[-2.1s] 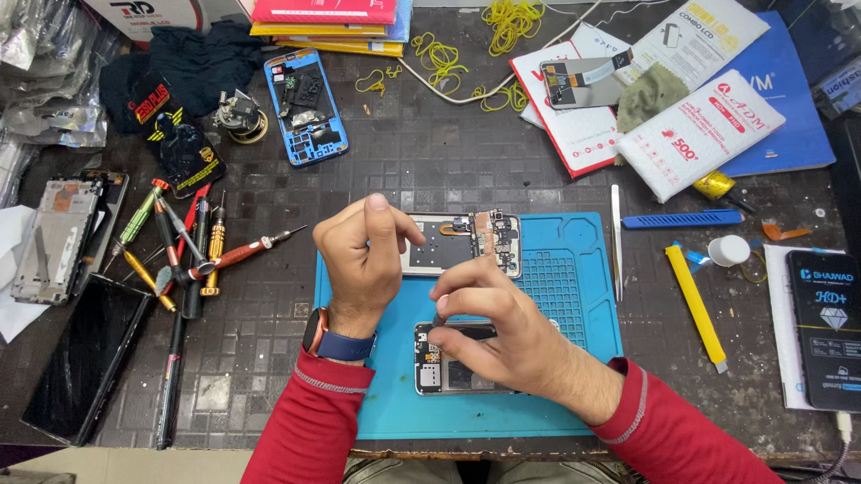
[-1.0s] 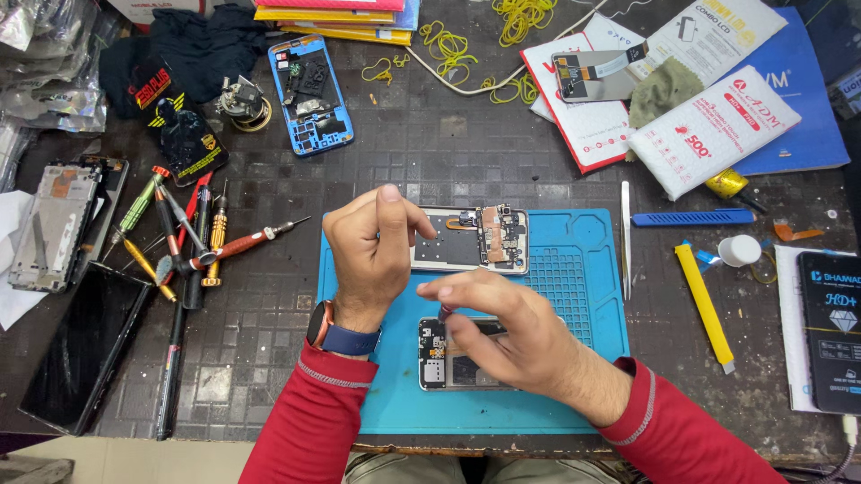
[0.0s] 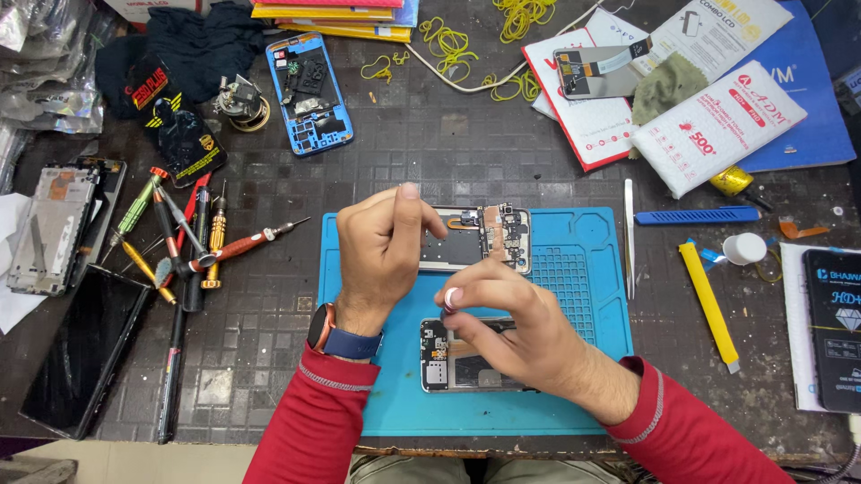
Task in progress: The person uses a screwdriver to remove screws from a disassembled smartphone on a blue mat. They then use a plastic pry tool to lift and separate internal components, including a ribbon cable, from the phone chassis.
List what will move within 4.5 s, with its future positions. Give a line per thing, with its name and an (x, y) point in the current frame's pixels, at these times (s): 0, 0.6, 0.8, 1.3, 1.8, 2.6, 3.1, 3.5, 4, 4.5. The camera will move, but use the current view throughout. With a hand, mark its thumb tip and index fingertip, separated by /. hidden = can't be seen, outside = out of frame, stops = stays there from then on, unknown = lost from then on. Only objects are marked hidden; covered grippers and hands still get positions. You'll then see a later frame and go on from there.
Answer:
red precision screwdriver with silver cap: (449, 307) (465, 291) (521, 256) (523, 280) (454, 306) (436, 325) (440, 318) stops
left hand: (411, 182)/(436, 225) (440, 266)/(465, 269) (444, 293)/(465, 287) (446, 235)/(451, 219) (446, 219)/(450, 203) (445, 223)/(450, 204) stops
right hand: (447, 321)/(456, 291) (474, 304)/(480, 267) (516, 266)/(565, 222) (514, 292)/(570, 253) (449, 328)/(462, 283) (445, 335)/(442, 317) (442, 346)/(453, 313) (443, 351)/(452, 319) (441, 339)/(450, 306) (445, 335)/(451, 309)

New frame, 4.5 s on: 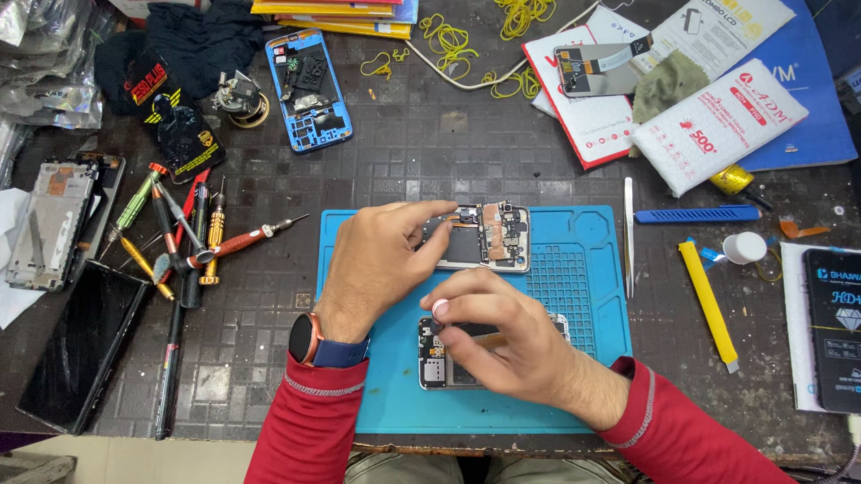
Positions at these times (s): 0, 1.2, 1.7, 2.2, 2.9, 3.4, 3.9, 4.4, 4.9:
red precision screwdriver with silver cap: (439, 316) (439, 321) (444, 311) (448, 300) (538, 226) (448, 320) (428, 324) (410, 341) (409, 340)
left hand: (447, 226)/(451, 205) (448, 230)/(452, 213) (452, 231)/(456, 214) (449, 235)/(457, 218) (468, 263)/(475, 249) (458, 237)/(461, 220) (451, 231)/(458, 212) stops
right hand: (443, 335)/(449, 309) (438, 349)/(449, 313) (443, 330)/(451, 301) (456, 318)/(460, 285) (537, 229)/(590, 202) (438, 340)/(463, 306) (428, 342)/(438, 309) (422, 355)/(413, 332) (423, 353)/(414, 335)

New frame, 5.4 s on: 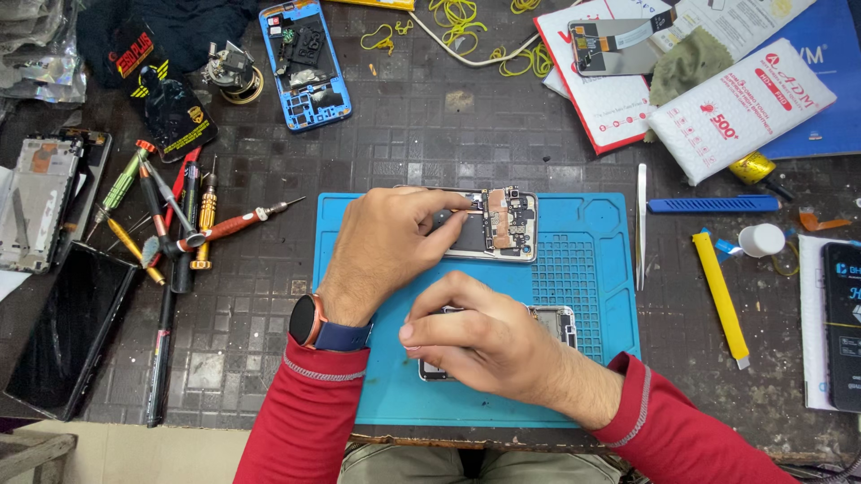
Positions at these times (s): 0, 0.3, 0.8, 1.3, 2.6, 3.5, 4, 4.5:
red precision screwdriver with silver cap: (410, 336) (416, 327) (426, 326) (430, 322) (438, 317) (438, 317) (438, 321) (433, 315)
right hand: (417, 349)/(410, 323) (420, 353)/(424, 318) (429, 349)/(433, 316) (429, 337)/(430, 309) (429, 334)/(442, 300) (441, 338)/(444, 311) (440, 337)/(446, 314) (433, 337)/(444, 307)

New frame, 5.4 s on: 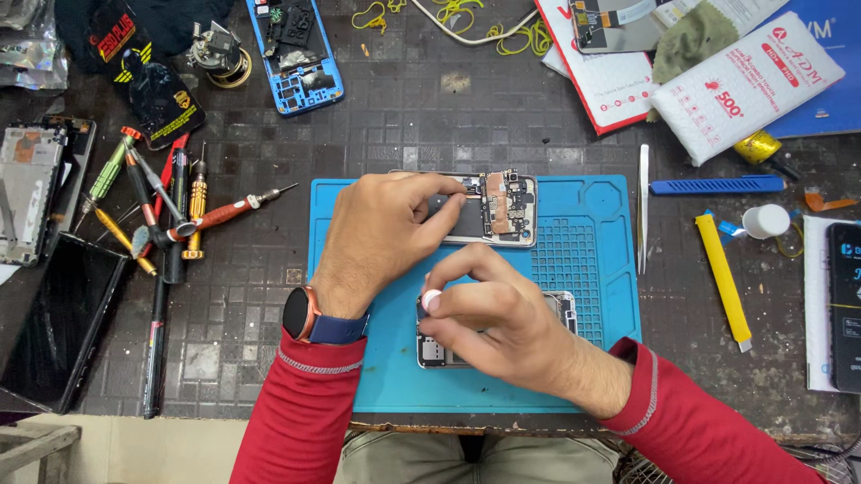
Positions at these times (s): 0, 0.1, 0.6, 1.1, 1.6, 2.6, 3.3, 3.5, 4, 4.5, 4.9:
red precision screwdriver with silver cap: (430, 304) (435, 298) (513, 230) (556, 194) (475, 279) (439, 316) (448, 328) (448, 321) (445, 317) (443, 316) (431, 314)
left hand: (455, 200)/(460, 184) (457, 201)/(461, 184) (457, 185)/(455, 187) (485, 233)/(482, 218) (467, 207)/(470, 186) (459, 202)/(466, 183) stops
right hand: (432, 329)/(439, 295) (436, 314)/(444, 285) (511, 243)/(557, 206) (559, 200)/(633, 164) (461, 294)/(515, 251) (429, 335)/(443, 294) (441, 338)/(454, 305) (437, 341)/(458, 302) (434, 338)/(449, 297) (433, 335)/(447, 297) (420, 336)/(428, 310)

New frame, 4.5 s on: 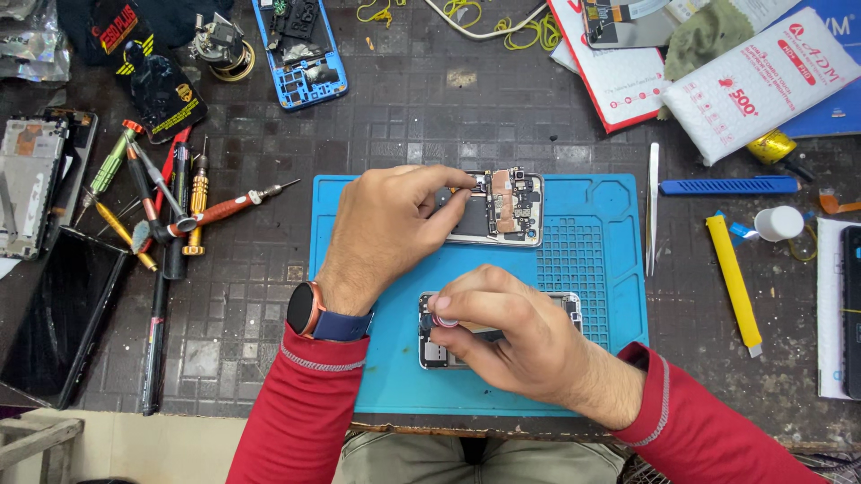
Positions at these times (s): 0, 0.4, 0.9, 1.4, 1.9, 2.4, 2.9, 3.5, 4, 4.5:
red precision screwdriver with silver cap: (444, 319) (432, 317) (414, 340) (410, 349) (413, 348) (422, 311) (425, 323) (428, 319) (432, 308) (429, 322)
right hand: (434, 338)/(449, 300) (420, 338)/(429, 313) (417, 349)/(409, 337) (410, 359)/(403, 344) (422, 359)/(415, 347) (432, 326)/(427, 301) (425, 350)/(432, 317) (428, 347)/(439, 312) (436, 326)/(438, 298) (423, 346)/(436, 312)

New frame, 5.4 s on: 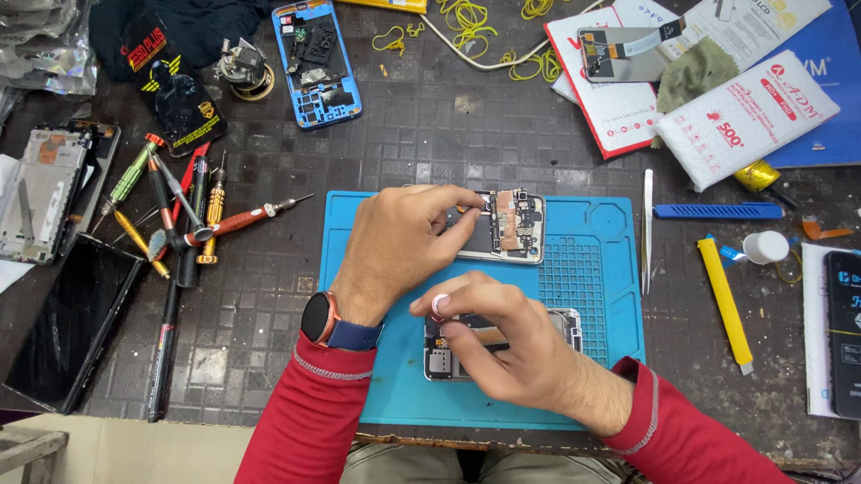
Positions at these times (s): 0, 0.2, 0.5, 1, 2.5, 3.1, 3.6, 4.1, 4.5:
red precision screwdriver with silver cap: (440, 311) (439, 322) (442, 323) (437, 320) (446, 317) (449, 314) (453, 310) (527, 256) (444, 320)
right hand: (451, 330)/(450, 302) (433, 341)/(444, 309) (434, 345)/(448, 313) (447, 337)/(448, 312) (446, 344)/(460, 307) (452, 336)/(460, 302) (460, 327)/(465, 296) (531, 263)/(569, 193) (445, 346)/(444, 300)

